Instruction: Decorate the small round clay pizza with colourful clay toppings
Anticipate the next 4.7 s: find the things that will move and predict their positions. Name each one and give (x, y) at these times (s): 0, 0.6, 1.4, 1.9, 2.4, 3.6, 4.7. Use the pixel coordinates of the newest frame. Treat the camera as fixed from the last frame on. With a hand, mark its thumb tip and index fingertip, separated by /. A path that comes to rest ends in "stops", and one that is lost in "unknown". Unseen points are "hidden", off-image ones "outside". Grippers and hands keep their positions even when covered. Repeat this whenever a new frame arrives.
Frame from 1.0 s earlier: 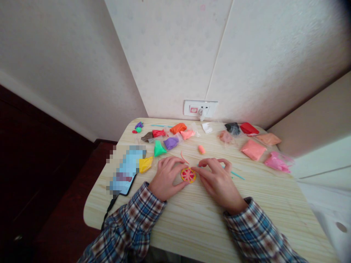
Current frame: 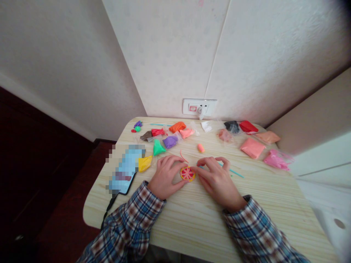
right hand: (199, 172)/(190, 168) (199, 172)/(190, 169) (199, 172)/(191, 170) (199, 172)/(190, 170) (199, 172)/(190, 169) (197, 169)/(191, 167) (193, 165)/(192, 169)

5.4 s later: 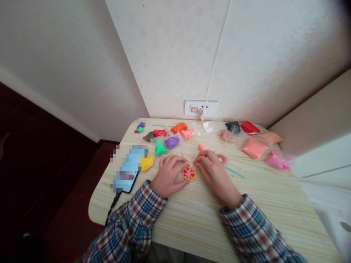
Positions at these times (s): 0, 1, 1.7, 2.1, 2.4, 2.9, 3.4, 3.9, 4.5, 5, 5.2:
teal plastic clay knife: hidden (212, 179) (212, 179) (212, 179) (212, 179) (212, 179) (212, 179) (212, 179) (212, 179) (212, 179) (204, 171)
left hand: (190, 181)/(191, 166) (190, 181)/(191, 166) (189, 181)/(191, 166) (185, 173)/(185, 163) (168, 160)/(170, 152) (165, 158)/(164, 146) (165, 155)/(162, 143) (166, 150)/(164, 138) (164, 150)/(165, 145) (166, 151)/(159, 139) (163, 151)/(159, 137)
right hand: (197, 163)/(195, 165) (194, 164)/(193, 165) (213, 154)/(212, 156) (219, 153)/(217, 156) (220, 153)/(218, 156) (221, 153)/(219, 156) (223, 156)/(217, 155) (222, 159)/(214, 158) (221, 159)/(213, 158) (212, 165)/(215, 167) (208, 169)/(213, 171)

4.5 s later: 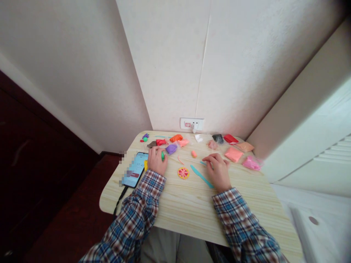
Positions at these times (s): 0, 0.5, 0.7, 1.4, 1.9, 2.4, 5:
bag of green clay: (163, 156) (163, 153) (162, 154) (164, 152) (165, 152) (166, 152) (159, 147)
teal plastic clay knife: (201, 176) (201, 176) (195, 169) (199, 173) (200, 165) (202, 161) (202, 161)
left hand: (164, 154)/(165, 150) (166, 155)/(161, 145) (164, 155)/(161, 144) (165, 156)/(162, 143) (167, 154)/(166, 145) (168, 153)/(165, 145) unknown
right hand: (208, 161)/(203, 160) (202, 165)/(205, 167) (199, 169)/(203, 170) (197, 171)/(199, 171) (203, 165)/(203, 167) (209, 162)/(208, 164) (206, 161)/(206, 161)

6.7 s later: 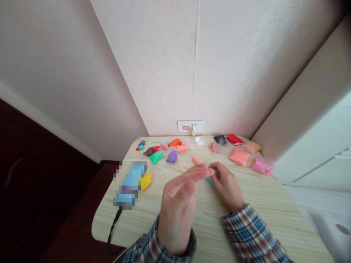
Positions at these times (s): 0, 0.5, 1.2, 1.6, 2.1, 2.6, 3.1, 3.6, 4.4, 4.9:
thin teal sculpting stick: hidden (206, 167) (204, 164) (200, 156) (203, 155) (217, 155) (228, 155) (228, 154) (240, 166) (228, 173)
left hand: (191, 176)/(203, 171) (173, 157)/(171, 160) (178, 161)/(177, 164) (176, 160)/(175, 162) (177, 161)/(175, 162) (183, 164)/(183, 166) stops
right hand: (210, 170)/(208, 170) (210, 169)/(209, 170) (209, 168)/(207, 167) (196, 163)/(200, 161) (203, 161)/(203, 161) (220, 158)/(215, 158) (222, 154)/(216, 159) (222, 155)/(218, 162) (233, 170)/(231, 177) (224, 176)/(222, 178)

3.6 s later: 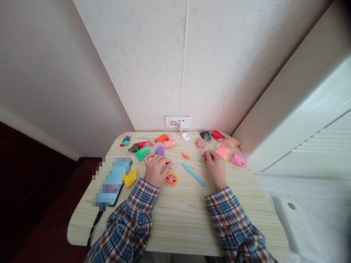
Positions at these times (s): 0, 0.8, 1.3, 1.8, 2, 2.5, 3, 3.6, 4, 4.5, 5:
thin teal sculpting stick: (212, 150) (222, 161) (211, 167) (206, 155) (208, 155) (207, 157) (206, 156) stops
left hand: (171, 162)/(171, 166) (170, 162)/(171, 165) (169, 162)/(170, 164) (170, 162)/(170, 165) (170, 162)/(170, 165) (170, 162)/(170, 165) (170, 162)/(170, 166) (171, 163)/(171, 166) (171, 163)/(171, 166) (170, 163)/(170, 166) (179, 187)/(180, 173)
right hand: (206, 151)/(203, 157) (216, 164)/(214, 171) (207, 170)/(206, 172) (202, 159)/(201, 161) (203, 158)/(202, 160) (205, 159)/(202, 160) (205, 159)/(204, 160) (202, 159)/(203, 162) (202, 160)/(201, 162) (202, 159)/(202, 160) (198, 162)/(199, 159)

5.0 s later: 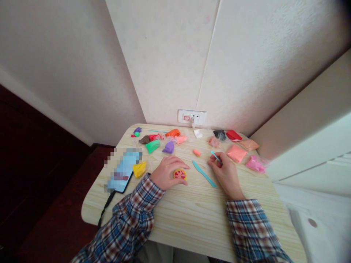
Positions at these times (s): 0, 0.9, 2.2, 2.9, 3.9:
small round clay pizza: (179, 175) (180, 170) (186, 159) (194, 169) (193, 171)
thin teal sculpting stick: (216, 156) (214, 158) (219, 157) (208, 165) (206, 167)
left hand: (188, 184)/(189, 170) (182, 168)/(182, 169) (187, 161)/(185, 160) (194, 169)/(195, 167) (197, 170)/(192, 171)
right hand: (209, 161)/(211, 158) (211, 159)/(210, 162) (214, 160)/(213, 161) (200, 166)/(200, 172) (199, 167)/(200, 173)

